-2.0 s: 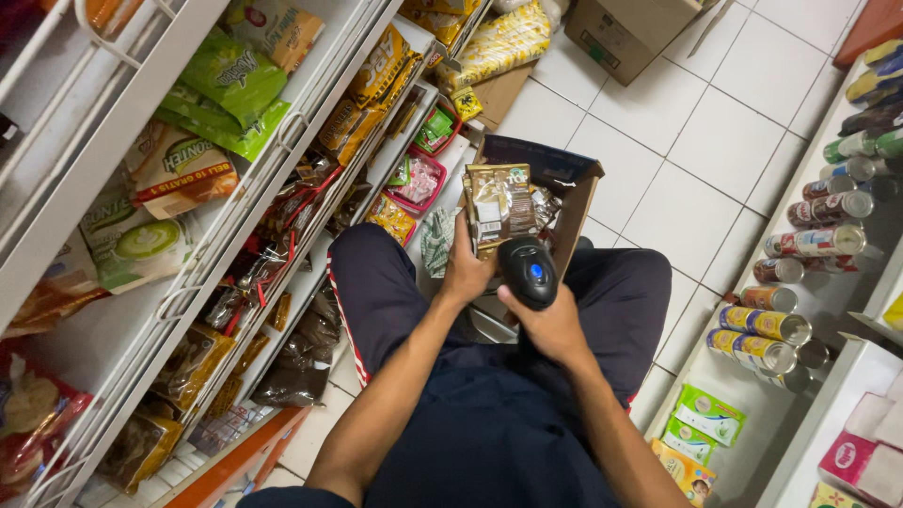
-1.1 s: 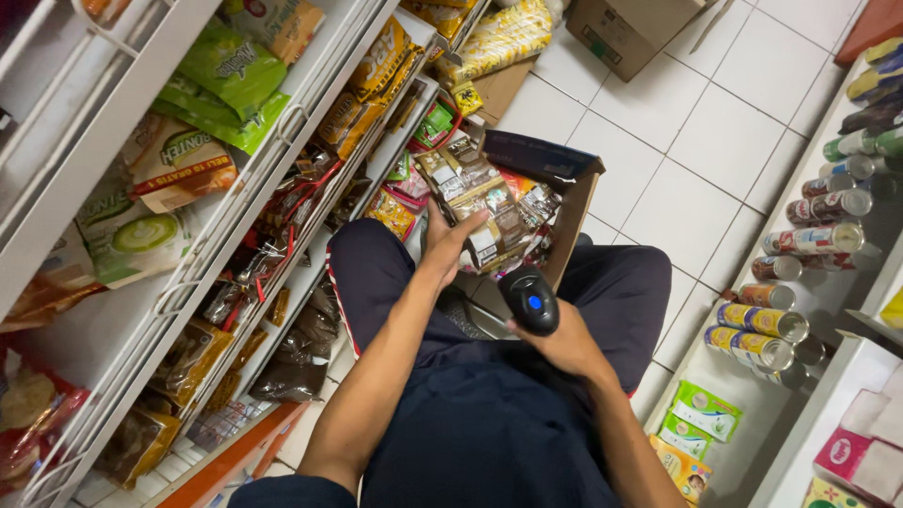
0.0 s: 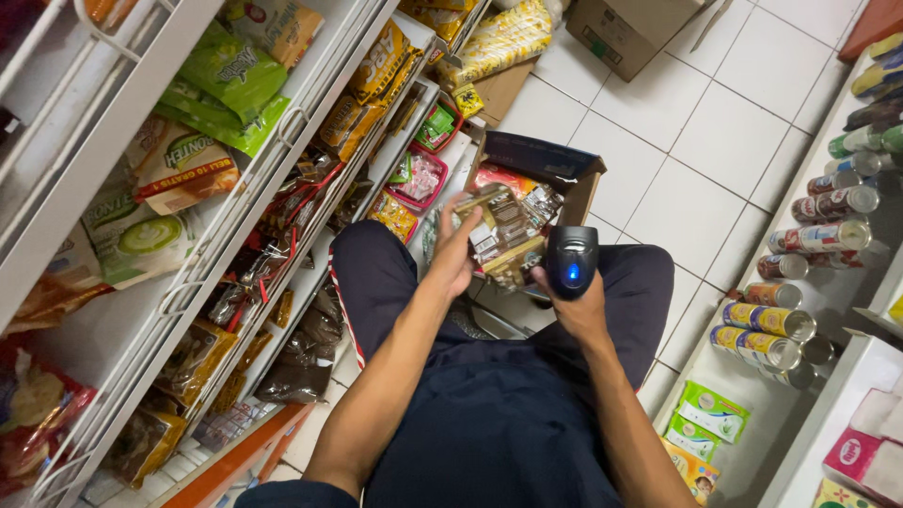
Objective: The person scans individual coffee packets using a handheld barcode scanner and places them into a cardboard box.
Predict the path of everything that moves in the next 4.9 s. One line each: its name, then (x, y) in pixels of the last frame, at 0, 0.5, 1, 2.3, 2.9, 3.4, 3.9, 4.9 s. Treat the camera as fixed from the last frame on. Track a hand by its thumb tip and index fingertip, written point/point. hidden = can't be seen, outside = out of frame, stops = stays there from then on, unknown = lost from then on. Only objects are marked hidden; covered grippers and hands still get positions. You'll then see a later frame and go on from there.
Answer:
black handheld barcode scanner: (571, 261) (601, 250) (610, 241) (587, 234) (536, 272) (540, 275) (526, 300) (573, 266)
brown and gold coffee packet bundle: (501, 233) (530, 256) (540, 258) (522, 257) (503, 230) (497, 228) (487, 204) (505, 228)
left hand: (476, 210)/(466, 192) (497, 255)/(498, 252) (511, 274)/(514, 220) (522, 277)/(504, 211) (505, 252)/(477, 214) (496, 237)/(487, 221) (481, 207)/(473, 193) (487, 217)/(450, 190)
right hand: (536, 272)/(549, 251) (560, 260)/(574, 245) (569, 248)/(579, 227) (546, 241)/(556, 240) (508, 295)/(517, 302) (512, 297)/(518, 300) (503, 324)/(518, 324) (537, 276)/(554, 273)

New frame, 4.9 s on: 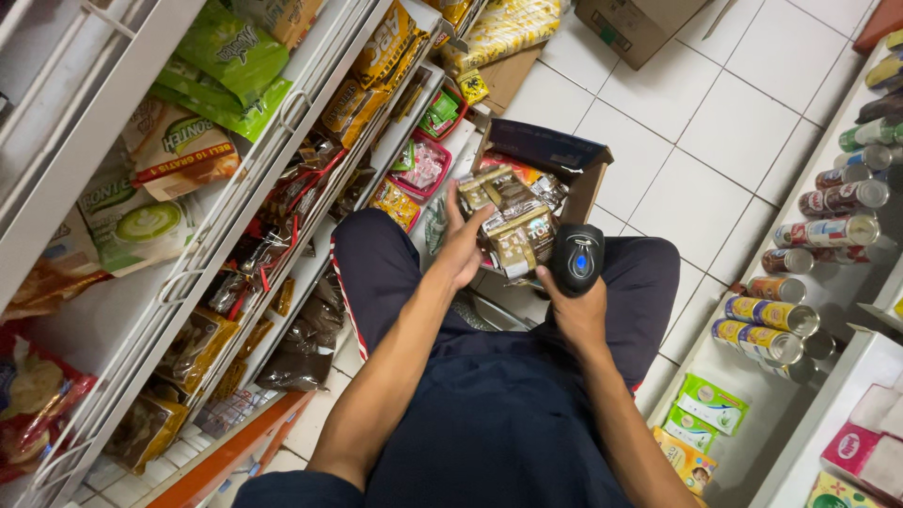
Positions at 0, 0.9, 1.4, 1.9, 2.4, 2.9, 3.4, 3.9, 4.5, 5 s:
black handheld barcode scanner: (576, 260) (537, 289) (540, 292) (543, 222) (466, 211) (541, 203) (503, 238) (539, 245) (613, 226) (556, 237)
brown and gold coffee packet bundle: (506, 220) (513, 205) (514, 205) (442, 205) (427, 226) (431, 223) (459, 229) (452, 268) (503, 259) (507, 262)
green and white checked cloth: (435, 226) hidden hidden hidden hidden (490, 205) (534, 200) (507, 284) (590, 220) (589, 233)
left hand: (489, 209)/(452, 181) (480, 187)/(472, 172) (483, 191)/(470, 174) (445, 225)/(426, 174) (431, 247)/(415, 201) (440, 249)/(401, 198) (463, 277)/(426, 200) (438, 272)/(433, 225) (490, 264)/(480, 225) (499, 265)/(492, 234)
right hand: (539, 269)/(556, 267) (513, 314)/(527, 312) (515, 314)/(529, 308) (518, 234)/(527, 239) (453, 224)/(466, 209) (504, 226)/(520, 214) (486, 267)/(498, 250) (504, 269)/(515, 251) (591, 231)/(606, 226) (555, 258)/(562, 241)

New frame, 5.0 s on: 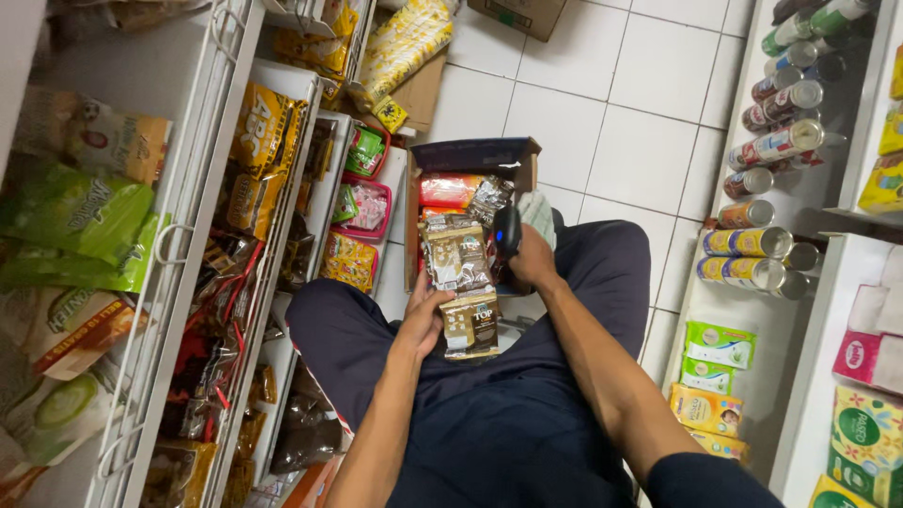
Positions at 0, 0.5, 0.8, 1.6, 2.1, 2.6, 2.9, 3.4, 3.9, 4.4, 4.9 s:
black handheld barcode scanner: (506, 230) (509, 237) (505, 240) (505, 267) (458, 271) (336, 290) (269, 345) (208, 423) outside outside outside
brown and gold coffee packet bundle: (460, 285) (463, 287) (466, 285) (421, 232) (402, 383) (305, 394) (236, 465) outside outside outside outside
left hand: (451, 294)/(436, 259) (454, 296)/(441, 263) (454, 294)/(437, 259) (429, 300)/(405, 255) (351, 393)/(268, 399) (209, 461)/(221, 367) outside/(142, 460) outside outside outside unknown
right hand: (512, 252)/(513, 232) (504, 261)/(512, 243) (506, 266)/(520, 244) (496, 254)/(482, 268) (446, 339)/(429, 283) (337, 365)/(309, 310) (278, 411)/(246, 355) (245, 499)/(191, 444) outside outside outside

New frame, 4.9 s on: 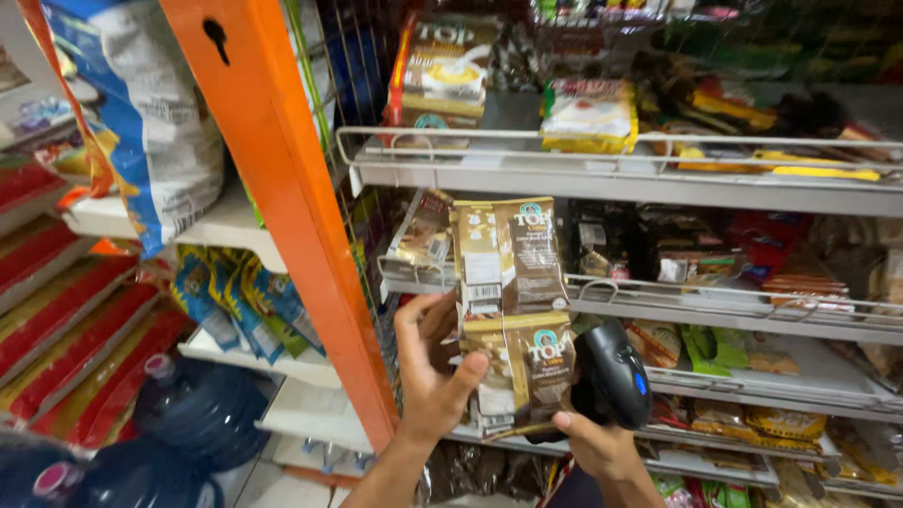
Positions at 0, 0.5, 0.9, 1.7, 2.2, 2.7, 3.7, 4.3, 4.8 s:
black handheld barcode scanner: (610, 377) (675, 254) (718, 115) (710, 34) (690, 69) (647, 104) outside outside outside
brown and gold coffee packet bundle: (514, 315) (565, 160) (611, 55) (597, 28) (574, 23) (562, 15) hidden hidden hidden
left hand: (479, 360)/(440, 296) (515, 194)/(492, 138) (570, 83)/outside (589, 96)/outside (521, 58)/outside (587, 90)/(597, 47) (877, 490)/outside outside outside
right hand: (556, 417)/(571, 357) (614, 284)/(636, 229) (665, 107)/(663, 82) (635, 57)/(639, 49) (631, 115)/(634, 97) (618, 152)/(636, 131) outside outside outside

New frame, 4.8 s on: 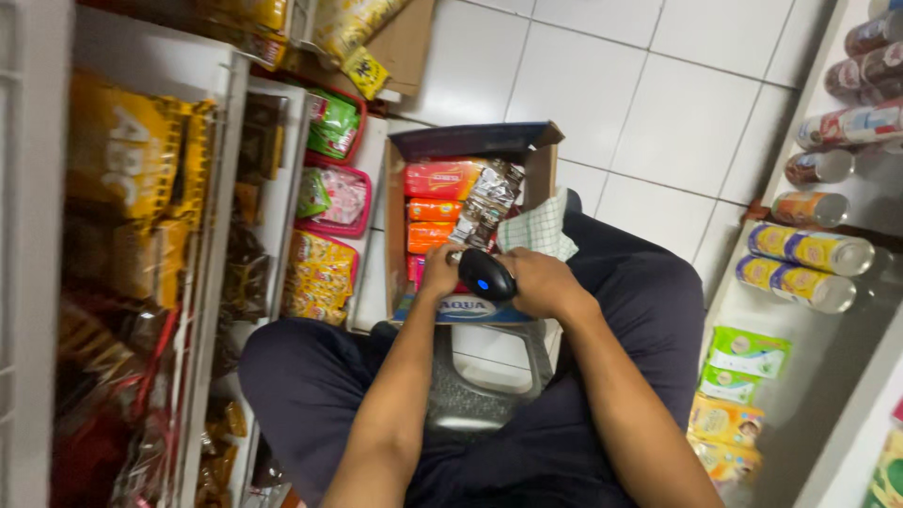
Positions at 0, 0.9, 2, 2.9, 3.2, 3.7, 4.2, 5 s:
black handheld barcode scanner: (485, 275) (525, 242) (491, 329) (374, 352) (355, 412) (361, 392) (375, 361) (343, 411)
green and white checked cloth: (539, 230) (525, 211) (454, 347) (378, 388) (331, 385) (340, 393) (352, 382) (308, 402)
red-edged coffee packet strip: (487, 205) (487, 199) (440, 396) (308, 474) (311, 476) (319, 488) (327, 479) (327, 502)
left hand: (454, 261)/(460, 247) (479, 252)/(472, 247) (428, 421)/(411, 410) outside (286, 499)/(264, 476) outside outside/(285, 485) (316, 480)/(295, 469)
right hand: (517, 296)/(490, 265) (533, 263)/(536, 249) (471, 375)/(472, 338) (381, 387)/(376, 354) (366, 448)/(353, 421) (372, 430)/(364, 389) (381, 406)/(373, 373) (361, 449)/(346, 415)

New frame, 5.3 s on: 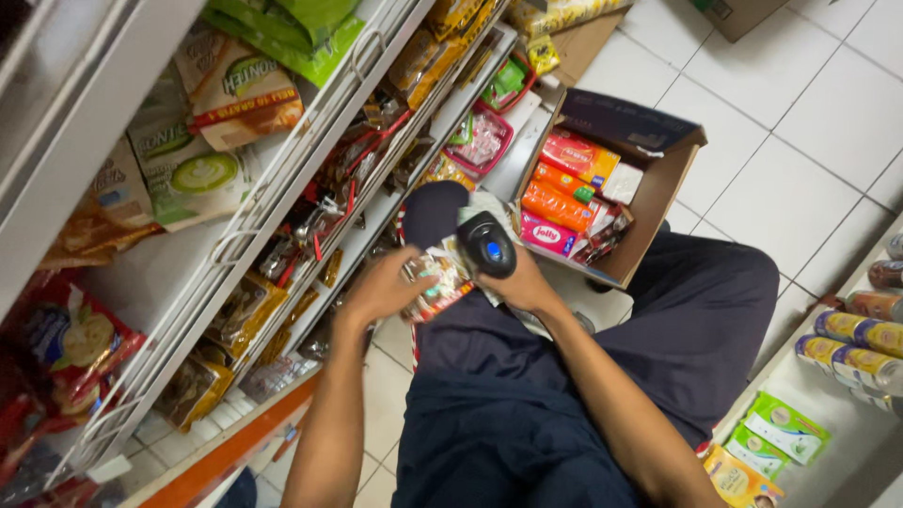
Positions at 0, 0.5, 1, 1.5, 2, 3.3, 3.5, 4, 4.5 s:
black handheld barcode scanner: (487, 246) (469, 258) (483, 250) (599, 225) (639, 242) (647, 230) (652, 233) (800, 235) (648, 277)
green and white checked cloth: (480, 216) (467, 226) (466, 225) (568, 216) (654, 230) (649, 218) (681, 223) (681, 223) hidden
red-edged coffee packet strip: (439, 281) (430, 294) (438, 293) (515, 277) (527, 278) (534, 274) (546, 259) (662, 203) (661, 216)
left hand: (433, 279)/(423, 264) (434, 269)/(426, 256) (445, 273)/(442, 266) (551, 242)/(552, 235) (578, 245)/(576, 242) (581, 233)/(581, 228) (602, 219)/(602, 209) (751, 161)/(763, 136) (613, 251)/(618, 225)
right hand: (481, 279)/(480, 248) (465, 291)/(464, 259) (484, 283)/(483, 251) (578, 247)/(588, 233) (628, 259)/(647, 248) (623, 243)/(632, 245) (646, 228)/(639, 224) (795, 223)/(778, 216) (692, 242)/(651, 225)

